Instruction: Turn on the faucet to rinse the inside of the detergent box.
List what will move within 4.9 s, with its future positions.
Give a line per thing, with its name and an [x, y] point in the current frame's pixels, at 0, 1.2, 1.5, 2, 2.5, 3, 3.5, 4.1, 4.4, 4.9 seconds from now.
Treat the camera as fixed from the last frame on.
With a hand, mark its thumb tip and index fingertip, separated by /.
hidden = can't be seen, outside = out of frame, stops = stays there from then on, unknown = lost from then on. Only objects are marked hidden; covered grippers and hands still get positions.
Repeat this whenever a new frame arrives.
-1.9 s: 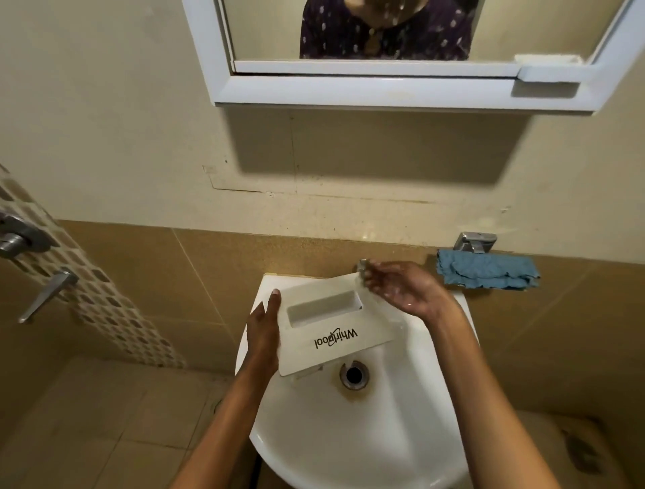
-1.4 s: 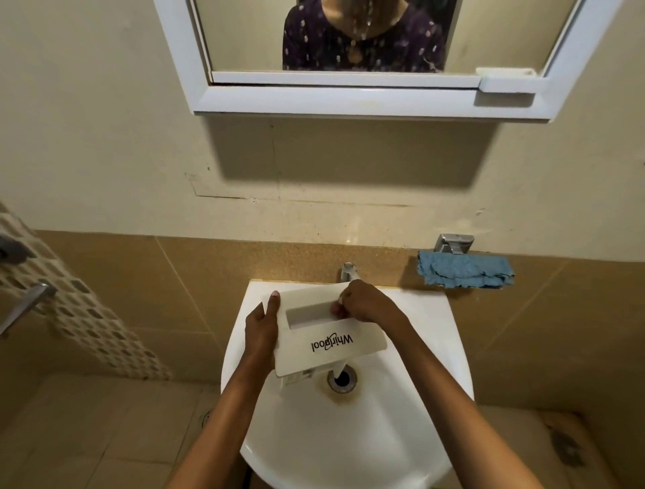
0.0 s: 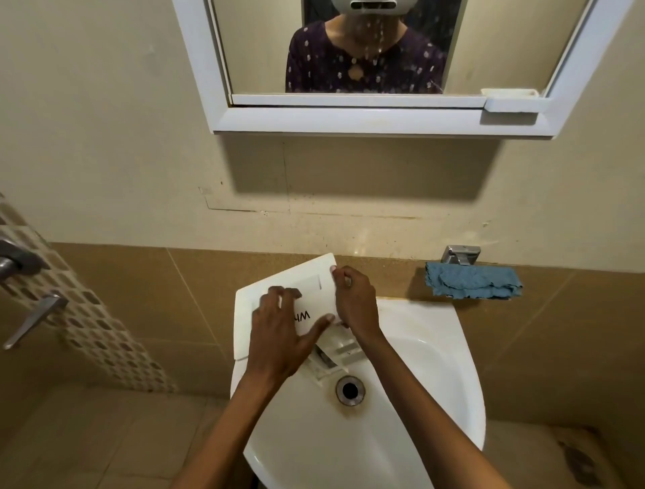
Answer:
white Whirlpool detergent drawer: [307, 328] [337, 337] [325, 361] [328, 368] [324, 369] [326, 374] [330, 379] [339, 379] [337, 379] [332, 377]
left hand: [331, 312]/[298, 298] [287, 305]/[252, 281] [322, 317]/[325, 289] [313, 327]/[322, 307] [307, 343]/[324, 320] [308, 343]/[319, 319] [313, 340]/[321, 323] [325, 341]/[336, 326] [320, 341]/[334, 327] [311, 342]/[318, 323]
right hand: [337, 262]/[329, 280] [349, 298]/[353, 275] [313, 324]/[317, 299] [383, 328]/[372, 328] [358, 332]/[352, 325] [368, 328]/[369, 328] [347, 310]/[335, 315] [358, 338]/[345, 329] [347, 333]/[341, 326] [367, 336]/[357, 338]

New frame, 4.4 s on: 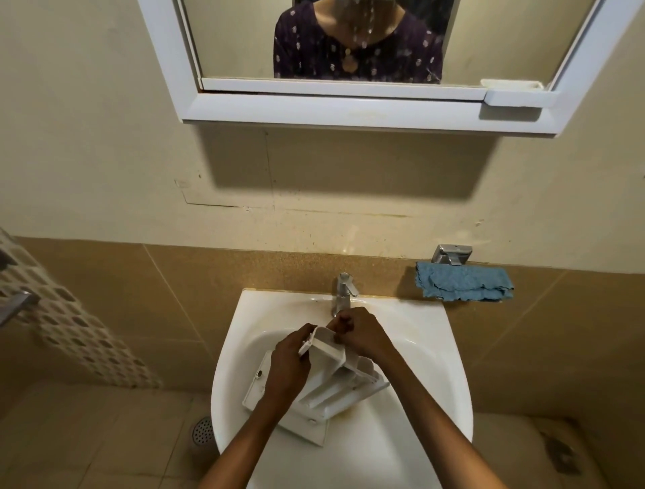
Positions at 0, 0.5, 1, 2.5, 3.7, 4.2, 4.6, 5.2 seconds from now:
left hand: [305, 345]/[320, 331] [295, 346]/[304, 325] [292, 351]/[302, 328] [297, 347]/[305, 327] [297, 344]/[311, 313] stops
right hand: [333, 337]/[327, 329] [355, 338]/[344, 340] [343, 345]/[341, 342] [338, 339]/[337, 350] [362, 348]/[358, 345] [360, 351]/[355, 343] [361, 351]/[355, 347] [371, 347]/[357, 347]

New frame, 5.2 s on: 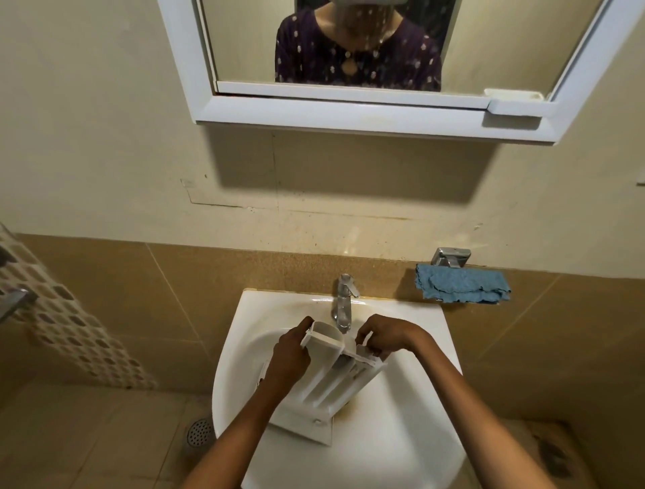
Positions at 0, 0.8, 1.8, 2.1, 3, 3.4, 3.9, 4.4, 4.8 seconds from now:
white Whirlpool detergent drawer: [324, 383] [327, 381] [319, 382] [329, 382] [343, 365] [345, 364] [339, 368] stops
left hand: [302, 343]/[311, 312] [302, 341]/[308, 311] [338, 330]/[346, 313] [312, 310]/[306, 298] [292, 348]/[294, 374] [295, 356]/[294, 369] [288, 369]/[288, 378] [288, 373]/[287, 381] [286, 374]/[285, 382]
right hand: [372, 347]/[358, 346] [378, 350]/[359, 348] [340, 364]/[354, 318] [370, 361]/[377, 335] [388, 353]/[381, 355] [385, 349]/[384, 349] [379, 348]/[387, 344] [350, 284]/[359, 290] [344, 283]/[345, 307]

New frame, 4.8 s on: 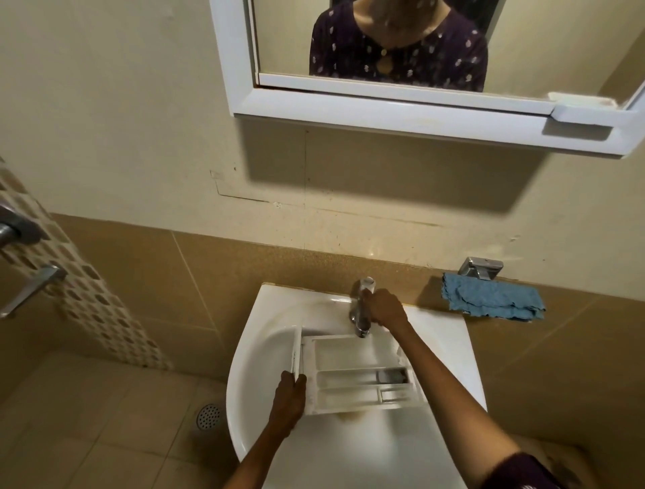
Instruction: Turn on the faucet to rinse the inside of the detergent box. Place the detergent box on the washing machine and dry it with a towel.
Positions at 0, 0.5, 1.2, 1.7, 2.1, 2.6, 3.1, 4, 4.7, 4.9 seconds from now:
white Whirlpool detergent drawer: [351, 373] [341, 373] [304, 340] [309, 319] [335, 316] [336, 303] [328, 312] [312, 300] outside hidden
left hand: [301, 374]/[299, 382] [289, 372]/[288, 375] [271, 325]/[263, 311] [293, 302]/[286, 275] [329, 297]/[337, 265] [292, 238]/[275, 216] [278, 258]/[282, 242] [260, 246]/[255, 232] outside unknown
right hand: [365, 287]/[365, 311] [323, 366]/[324, 368] [340, 361]/[332, 348] [361, 347]/[343, 353] [388, 246]/[374, 269] [387, 253]/[380, 256] [379, 266]/[369, 262] [361, 253]/[352, 252] outside outside

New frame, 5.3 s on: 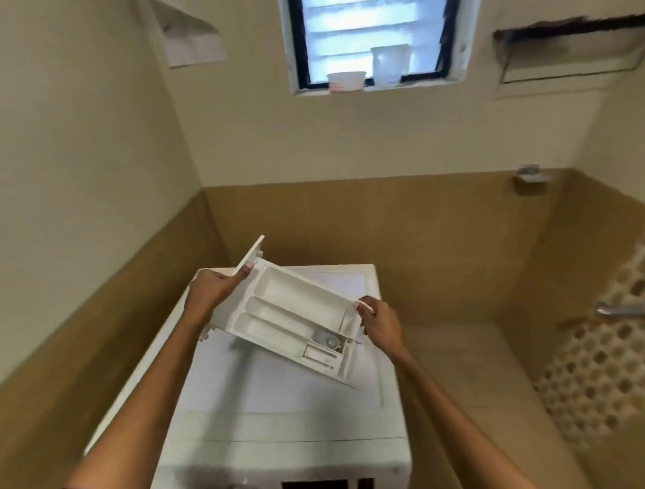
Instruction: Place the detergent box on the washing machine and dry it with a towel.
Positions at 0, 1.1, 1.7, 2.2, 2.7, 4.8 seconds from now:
white Whirlpool detergent drawer: [287, 316] [221, 365] hidden hidden hidden [93, 453]
left hand: [250, 260]/[240, 288] [177, 314]/[163, 325] [600, 365]/[596, 371] unknown
right hand: [357, 304]/[352, 312] [285, 337]/[287, 329] outside unknown

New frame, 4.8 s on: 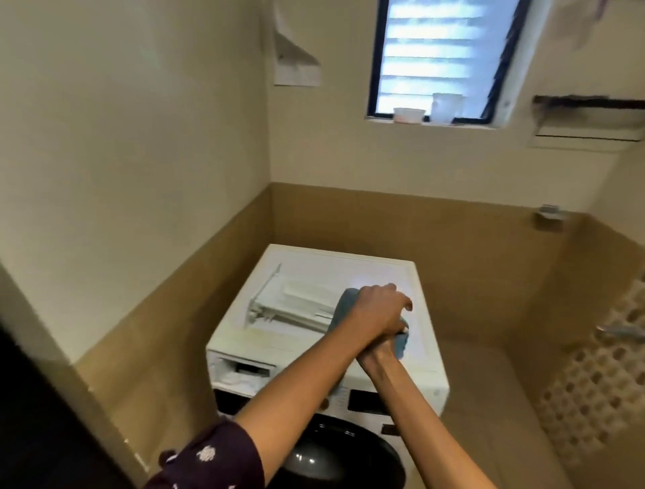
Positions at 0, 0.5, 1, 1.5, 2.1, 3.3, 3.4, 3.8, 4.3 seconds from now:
blue cloth towel: [363, 323] [326, 282] [304, 293] [309, 298] [308, 296] [308, 300] [315, 304] [303, 299] [322, 299]
left hand: [410, 319]/[413, 299] [267, 249]/[266, 256] [275, 268]/[268, 280] [275, 269]/[270, 278] stops

